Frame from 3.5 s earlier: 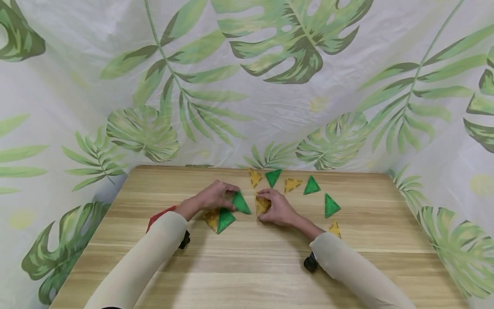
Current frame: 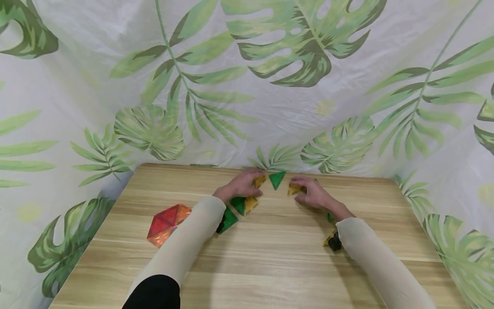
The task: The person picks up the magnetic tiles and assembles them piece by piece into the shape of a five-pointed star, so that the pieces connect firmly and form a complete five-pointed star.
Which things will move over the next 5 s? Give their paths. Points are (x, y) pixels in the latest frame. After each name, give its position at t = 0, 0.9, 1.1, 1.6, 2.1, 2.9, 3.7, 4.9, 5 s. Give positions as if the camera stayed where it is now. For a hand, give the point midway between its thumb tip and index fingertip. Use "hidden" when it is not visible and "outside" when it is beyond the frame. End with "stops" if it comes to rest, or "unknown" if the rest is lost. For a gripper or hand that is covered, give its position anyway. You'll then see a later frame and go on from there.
yellow triangular magnetic tile: (260, 180) (260, 182) (258, 182) (257, 183) (257, 187) (274, 218) (278, 221) (273, 216) (273, 216)
yellow triangular magnetic tile: (294, 190) (294, 195) (293, 196) (292, 197) (292, 200) (300, 206) (300, 207) stops
left hand: (254, 182) (251, 183) (251, 183) (250, 184) (252, 188) (269, 219) (267, 219) (263, 221) (263, 221)
right hand: (283, 189) (282, 193) (281, 195) (281, 196) (282, 198) (290, 206) (290, 206) stops

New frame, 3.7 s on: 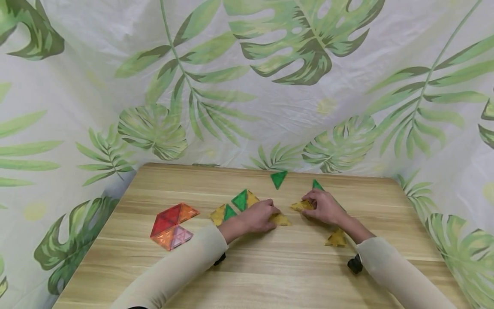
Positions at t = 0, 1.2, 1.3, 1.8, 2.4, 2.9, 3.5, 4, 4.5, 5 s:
yellow triangular magnetic tile: (280, 220) (274, 215) (275, 215) (277, 214) (278, 211) stops
yellow triangular magnetic tile: (302, 206) (304, 208) (304, 209) (301, 209) (292, 211) (287, 209) stops
left hand: (269, 218) (265, 220) (265, 219) (267, 215) (269, 212) (269, 211) (268, 190) (269, 180) stops
right hand: (292, 205) (294, 209) (294, 208) (291, 206) (285, 206) (279, 205) (297, 191) (303, 191) stops

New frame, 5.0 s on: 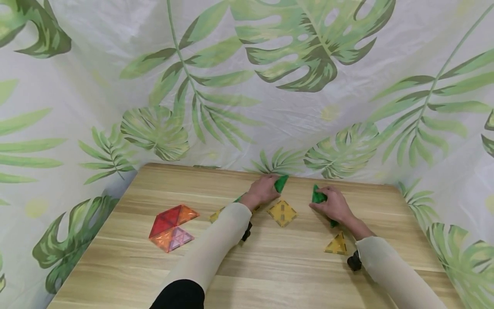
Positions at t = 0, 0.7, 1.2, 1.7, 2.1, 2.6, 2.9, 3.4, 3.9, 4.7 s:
green triangular magnetic tile: (280, 183) (280, 183) (273, 183) (264, 184) stops
green triangular magnetic tile: (318, 196) (318, 196) (306, 193) (291, 188) (281, 188) (276, 188) stops
left hand: (271, 184) (271, 184) (264, 184) (255, 186) (253, 188) (252, 191) (252, 192) (253, 192) (262, 193) (306, 235)
right hand: (303, 197) (304, 197) (293, 195) (277, 191) (268, 191) (264, 191) (263, 191) (261, 191) (277, 192) (313, 204)

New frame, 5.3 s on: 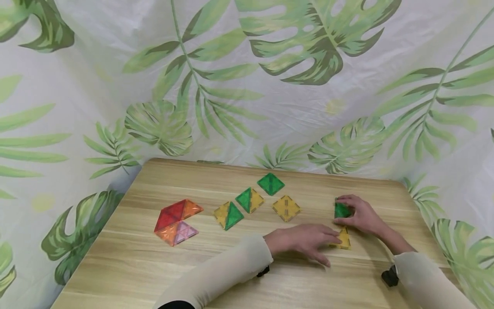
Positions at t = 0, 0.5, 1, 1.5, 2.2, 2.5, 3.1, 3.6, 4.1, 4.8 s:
green triangular magnetic tile: (341, 210) (341, 210) (342, 211) (342, 210) (342, 210) (343, 211) (345, 211) (344, 214) (337, 221) (329, 224)
yellow triangular magnetic tile: (343, 239) (340, 240) (329, 242) (326, 243) (326, 244) (324, 244) (321, 241) (320, 238) (316, 228) (317, 224)
left hand: (325, 251) (321, 255) (310, 248) (317, 245) (316, 245) (312, 242) (309, 236) (308, 231) (307, 222) (305, 218)
right hand: (324, 210) (324, 211) (325, 211) (326, 211) (326, 212) (326, 212) (329, 213) (331, 216) (325, 226) (317, 229)

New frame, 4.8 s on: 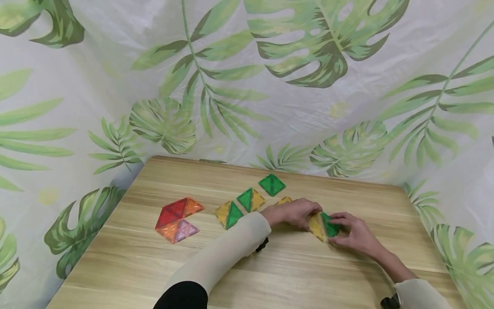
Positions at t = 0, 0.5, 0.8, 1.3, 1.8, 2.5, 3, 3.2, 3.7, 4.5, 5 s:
red, orange and pink magnetic tile assembly: (178, 219) (178, 219) (178, 219) (178, 219) (178, 219) (178, 219) (178, 219) (178, 219) (184, 217) (190, 240) (214, 257)
left hand: (306, 220) (307, 220) (305, 219) (285, 210) (257, 209) (209, 201) (188, 205) (187, 205) (185, 207) (184, 230) (200, 248)
right hand: (318, 231) (315, 232) (315, 230) (304, 231) (276, 244) (226, 262) (199, 263) (189, 262) (179, 257) (197, 272) (225, 279)

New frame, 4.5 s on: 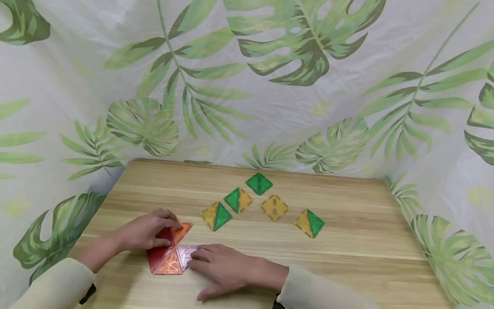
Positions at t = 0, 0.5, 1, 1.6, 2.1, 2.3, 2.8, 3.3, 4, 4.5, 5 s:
red, orange and pink magnetic tile assembly: (171, 249) (197, 265) (235, 267) (258, 250) (258, 248) stops
left hand: (169, 235) (187, 252) (218, 258) (238, 244) (239, 237) (238, 235) (239, 235) (238, 234) (238, 234) (237, 232) (237, 237)
right hand: (184, 278) (213, 282) (246, 272) (264, 251) (260, 237) stops

